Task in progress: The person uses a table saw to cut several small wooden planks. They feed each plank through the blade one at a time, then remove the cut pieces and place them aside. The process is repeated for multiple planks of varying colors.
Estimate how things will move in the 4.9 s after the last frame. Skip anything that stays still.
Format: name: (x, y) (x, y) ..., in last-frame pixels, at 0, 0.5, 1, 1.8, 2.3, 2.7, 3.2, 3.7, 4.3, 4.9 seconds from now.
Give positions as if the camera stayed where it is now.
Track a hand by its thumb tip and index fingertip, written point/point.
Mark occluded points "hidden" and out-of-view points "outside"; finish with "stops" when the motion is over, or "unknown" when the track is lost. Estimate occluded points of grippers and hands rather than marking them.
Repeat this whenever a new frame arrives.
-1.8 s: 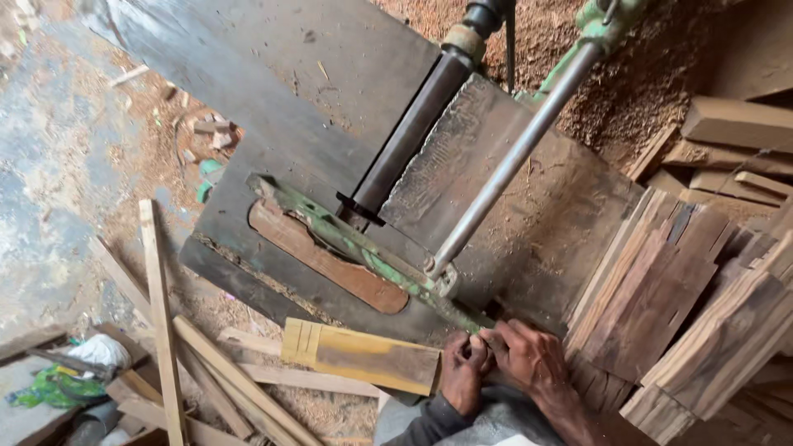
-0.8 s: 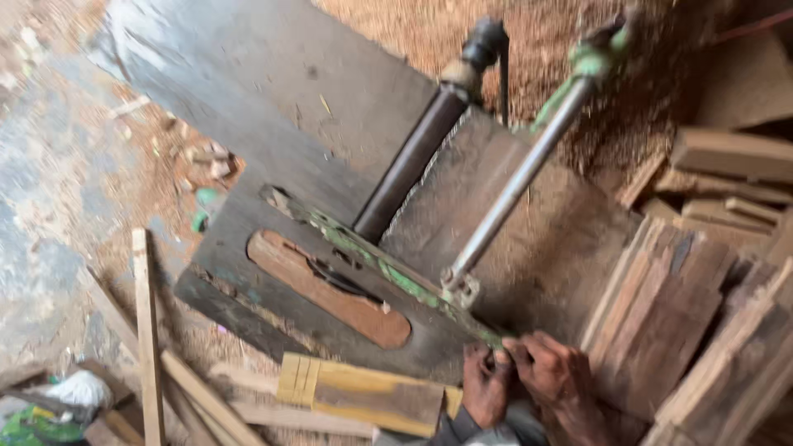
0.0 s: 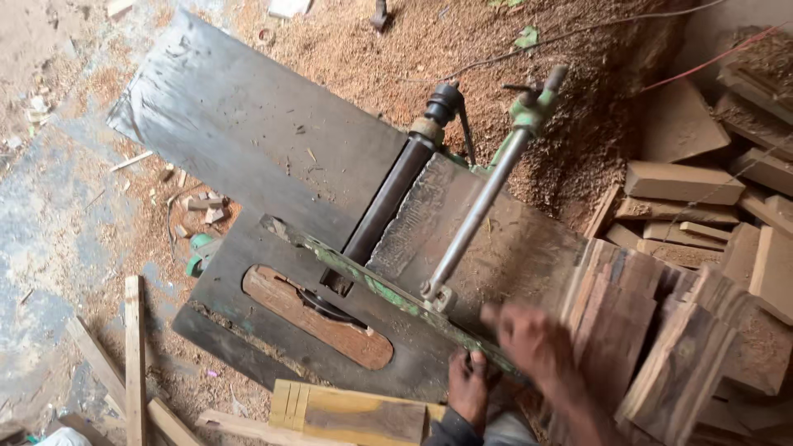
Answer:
yellow wooden plank: (354, 419) (354, 419) (354, 419) (354, 419) (354, 419) (353, 409) (325, 421) (346, 386) (337, 354) (337, 352)
green metal saw fence with rod: (394, 297) (396, 298) (404, 302) (398, 297) (406, 260) stops
left hand: (482, 330)/(489, 340) (474, 318)/(483, 327) (467, 327)/(473, 331) (471, 330)/(472, 324) (454, 392)/(458, 381) (319, 442)/(299, 373) (299, 445)/(250, 424) (334, 441)/(272, 406) (320, 410)/(264, 375) (309, 405)/(265, 371)
right hand: (484, 306)/(507, 323) (495, 88)/(528, 70) (534, 104)/(507, 78) (520, 96)/(537, 77) (463, 150)/(467, 128) outside (321, 437)/(305, 430) (322, 399)/(302, 389) (319, 378)/(274, 358) (312, 369)/(271, 352)

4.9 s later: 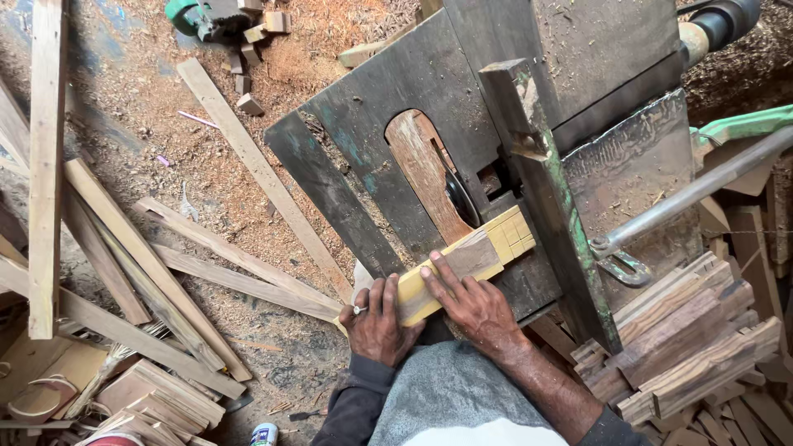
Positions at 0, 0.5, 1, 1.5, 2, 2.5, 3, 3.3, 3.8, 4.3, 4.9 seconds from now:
yellow wooden plank: (444, 270) (438, 270) (438, 269) (439, 267) (438, 268) (439, 302) (453, 316) (442, 305) (433, 290) (431, 281) (431, 274)
left hand: (423, 318)/(392, 273) (423, 316)/(390, 272) (423, 319)/(388, 274) (425, 321)/(388, 272) (426, 327)/(381, 272) (442, 350)/(400, 305) (426, 369)/(408, 322) (430, 355)/(399, 303) (420, 342)/(389, 299) (413, 338)/(384, 289) (413, 331)/(380, 284)
right hand: (452, 295)/(423, 266) (454, 290)/(421, 265) (451, 293)/(421, 266) (453, 297)/(421, 265) (449, 307)/(414, 261) (452, 310)/(429, 286) (465, 336)/(444, 318) (461, 320)/(435, 304) (450, 308)/(423, 293) (448, 304)/(425, 285) (453, 307)/(426, 281)

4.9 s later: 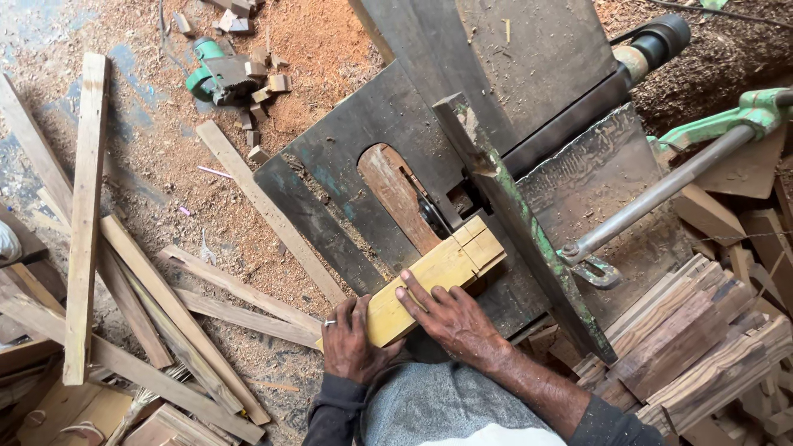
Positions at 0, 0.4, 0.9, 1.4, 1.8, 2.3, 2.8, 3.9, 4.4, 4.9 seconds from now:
yellow wooden plank: (415, 286) (414, 280) (410, 274) (411, 281) (424, 344) (423, 381) (490, 393) (425, 334) (415, 300) (410, 291)
left hand: (399, 341)/(362, 295) (396, 337)/(360, 291) (393, 330)/(355, 282) (390, 335)/(356, 284) (407, 388)/(381, 339) (404, 404)/(382, 377) (438, 416)/(418, 388) (413, 366)/(387, 315) (405, 347)/(376, 298) (399, 337)/(370, 289)
right hand: (434, 314)/(404, 289) (432, 306)/(399, 282) (429, 304)/(392, 276) (428, 311)/(395, 282) (448, 367)/(418, 346) (473, 386)/(462, 370) (592, 405)/(570, 343) (438, 349)/(414, 325) (434, 314)/(406, 290) (431, 309)/(403, 282)

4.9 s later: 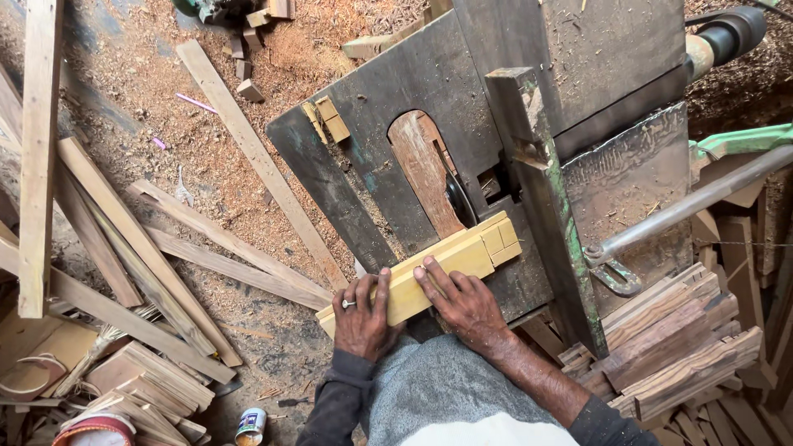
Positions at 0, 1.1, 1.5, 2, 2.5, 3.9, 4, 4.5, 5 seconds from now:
yellow wooden plank: (423, 276) (422, 271) (423, 291) (423, 304) (432, 321) (429, 277) (429, 276) (426, 268) (424, 263)
left hand: (403, 318)/(382, 270) (402, 321)/(379, 261) (408, 333)/(387, 280) (395, 320)/(385, 300) (402, 364)/(386, 313) (409, 328)/(377, 277) (409, 325)/(377, 276) (413, 320)/(370, 266) (408, 313)/(363, 259)
right hand: (440, 296)/(419, 268) (444, 291)/(418, 259) (441, 305)/(421, 276) (434, 319)/(423, 297) (447, 341)/(441, 332) (454, 297)/(425, 279) (455, 298)/(424, 278) (448, 282)/(418, 267) (440, 279)/(413, 261)

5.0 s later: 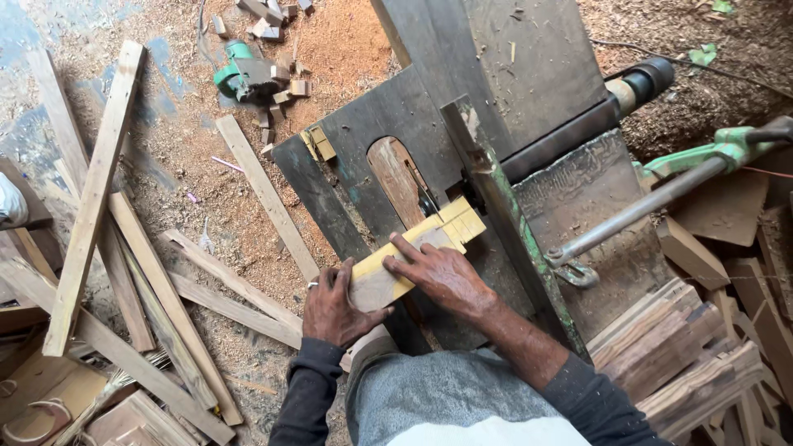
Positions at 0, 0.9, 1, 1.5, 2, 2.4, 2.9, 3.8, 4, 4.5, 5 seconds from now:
yellow wooden plank: (400, 261) (442, 392) (448, 398) (460, 424) (444, 424) (412, 379) (294, 377) (271, 352) (293, 352) (426, 341) (575, 333)
left hand: (388, 312)/(347, 260) (392, 443)/(381, 372) outside/(394, 384) outside/(414, 412) (406, 437)/(392, 420) (368, 388)/(353, 382) (248, 395)/(247, 391) (224, 385)/(236, 385) (246, 379)/(253, 373) (351, 361)/(359, 349) (457, 434)/(456, 407)
right hand: (414, 274)/(389, 256) (533, 402)/(542, 362) (532, 411)/(542, 362) (542, 399)/(555, 368) (520, 387)/(529, 361) (480, 366)/(490, 348) (307, 285)/(303, 256) (355, 359)/(354, 340) (388, 387)/(387, 365) (414, 434)/(424, 373) (606, 397)/(629, 352)

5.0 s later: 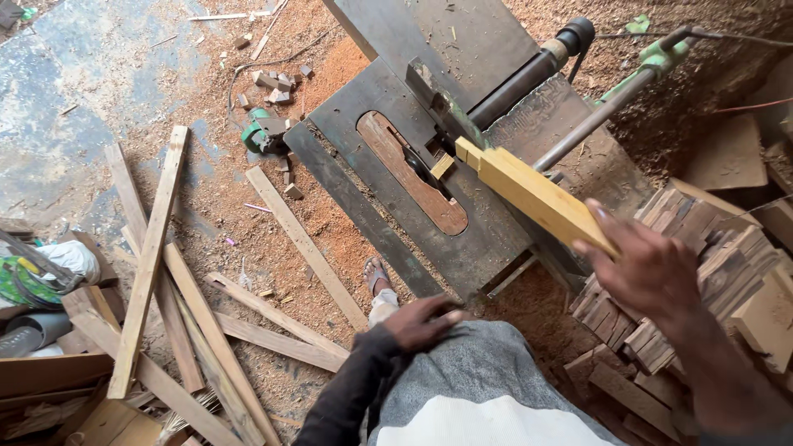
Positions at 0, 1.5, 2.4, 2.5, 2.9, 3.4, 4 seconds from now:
yellow wooden plank: (539, 201) (633, 288) (310, 222) (302, 206) hidden hidden hidden
brown streaked wooden plank: (693, 303) (693, 303) (693, 303) (693, 303) (693, 303) (690, 308) (431, 279)
left hand: (461, 314)/(463, 309) (361, 326)/(363, 330) (293, 367)/(302, 368) (296, 359)/(304, 362) (342, 303)/(346, 305) (382, 287)/(373, 294) (421, 317)/(401, 261)
right hand: (580, 246)/(588, 203) (643, 307)/(591, 288) (316, 243)/(321, 251) (315, 268)/(323, 276) (505, 274)/(498, 262) (681, 291)/(759, 320) (461, 286)/(436, 249)

